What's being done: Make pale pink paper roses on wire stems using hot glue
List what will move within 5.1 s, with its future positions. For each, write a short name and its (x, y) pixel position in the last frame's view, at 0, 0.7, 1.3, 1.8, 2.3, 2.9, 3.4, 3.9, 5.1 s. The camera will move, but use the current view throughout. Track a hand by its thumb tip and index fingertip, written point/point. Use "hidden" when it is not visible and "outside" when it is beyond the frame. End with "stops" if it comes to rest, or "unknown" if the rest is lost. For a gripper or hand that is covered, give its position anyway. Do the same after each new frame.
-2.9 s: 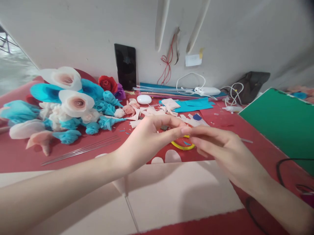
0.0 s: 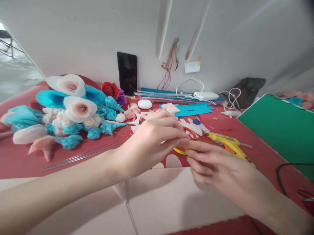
pale pink paper rose on wire stem: (122, 191) (122, 191) (122, 191) (122, 191) (122, 191) (115, 207) (182, 198) hidden (162, 174)
left hand: (185, 137)/(187, 145) (165, 134)/(170, 140) (158, 130)/(159, 132) (157, 130)/(157, 132) (143, 171)/(163, 157) (124, 199)/(129, 209) (170, 190)/(197, 192) (175, 202)/(208, 196) (98, 166)/(113, 162)
right hand: (195, 154)/(184, 147) (191, 149)/(185, 147) (192, 147)/(186, 147) (193, 142)/(183, 147) (194, 154)/(192, 117) (175, 195)/(163, 186) (177, 205)/(175, 217) (198, 204)/(191, 200) (163, 181)/(166, 196)

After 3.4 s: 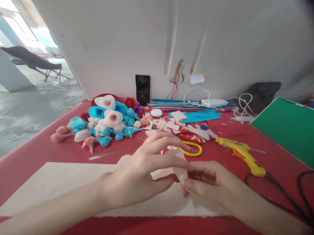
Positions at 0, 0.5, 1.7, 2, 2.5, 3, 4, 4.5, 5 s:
pale pink paper rose on wire stem: (180, 170) (203, 191) (171, 163) (171, 165) (171, 166) (172, 166) (210, 167) (202, 157) (200, 157)
pale pink paper petal: (129, 159) (129, 159) (129, 159) (128, 162) (129, 162) (129, 162) (186, 156) (192, 145) (189, 152)
left hand: (173, 169)/(190, 167) (176, 173)/(194, 166) (124, 158)/(133, 157) (123, 158)/(127, 162) (124, 158)/(127, 160) (122, 159)/(126, 166) (185, 147)/(188, 124) (192, 156)/(211, 153) (201, 172)/(208, 168)
right hand: (178, 179)/(179, 191) (193, 178)/(184, 167) (170, 169)/(173, 183) (170, 172)/(173, 184) (170, 175)/(173, 186) (170, 177)/(175, 187) (188, 179)/(193, 173) (183, 171)/(189, 163) (183, 165)/(190, 160)

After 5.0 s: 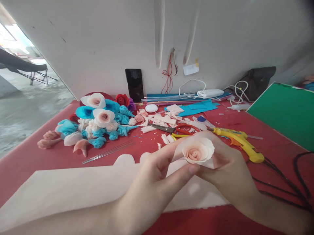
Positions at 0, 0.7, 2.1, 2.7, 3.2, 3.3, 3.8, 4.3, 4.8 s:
pale pink paper rose on wire stem: (198, 151) (183, 135) (187, 139) (184, 145) (180, 149) (180, 149) (177, 160) (176, 165) (174, 163)
pale pink paper petal: (185, 148) (170, 131) (174, 134) (172, 135) (166, 139) (166, 139) (193, 157) (196, 165) (194, 163)
left hand: (200, 168)/(207, 163) (184, 141)/(184, 151) (189, 150)/(196, 150) (190, 169)/(195, 160) (193, 170)/(193, 163) (193, 171)/(192, 163) (186, 165)/(187, 155) (183, 167)/(191, 160) (184, 170)/(189, 162)
right hand: (180, 161)/(187, 155) (182, 158)/(179, 152) (184, 161)/(185, 166) (184, 171)/(178, 167) (184, 165)/(189, 175) (186, 163)/(189, 174) (189, 168)/(194, 173) (186, 171)/(194, 175) (185, 169)/(187, 176)

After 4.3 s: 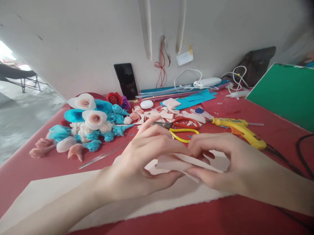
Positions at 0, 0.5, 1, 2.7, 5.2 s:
pale pink paper rose on wire stem: (173, 164) (170, 162) (171, 169) (184, 162) (171, 177)
pale pink paper petal: (194, 162) (191, 160) (196, 163) (182, 147) (190, 151)
left hand: (179, 166)/(187, 158) (181, 168)/(185, 160) (179, 170)/(191, 163) (179, 177)/(187, 183) (187, 192)/(189, 115)
right hand: (183, 168)/(193, 172) (182, 167)/(186, 174) (184, 172)/(188, 181) (186, 157)/(198, 177) (203, 200)/(172, 156)

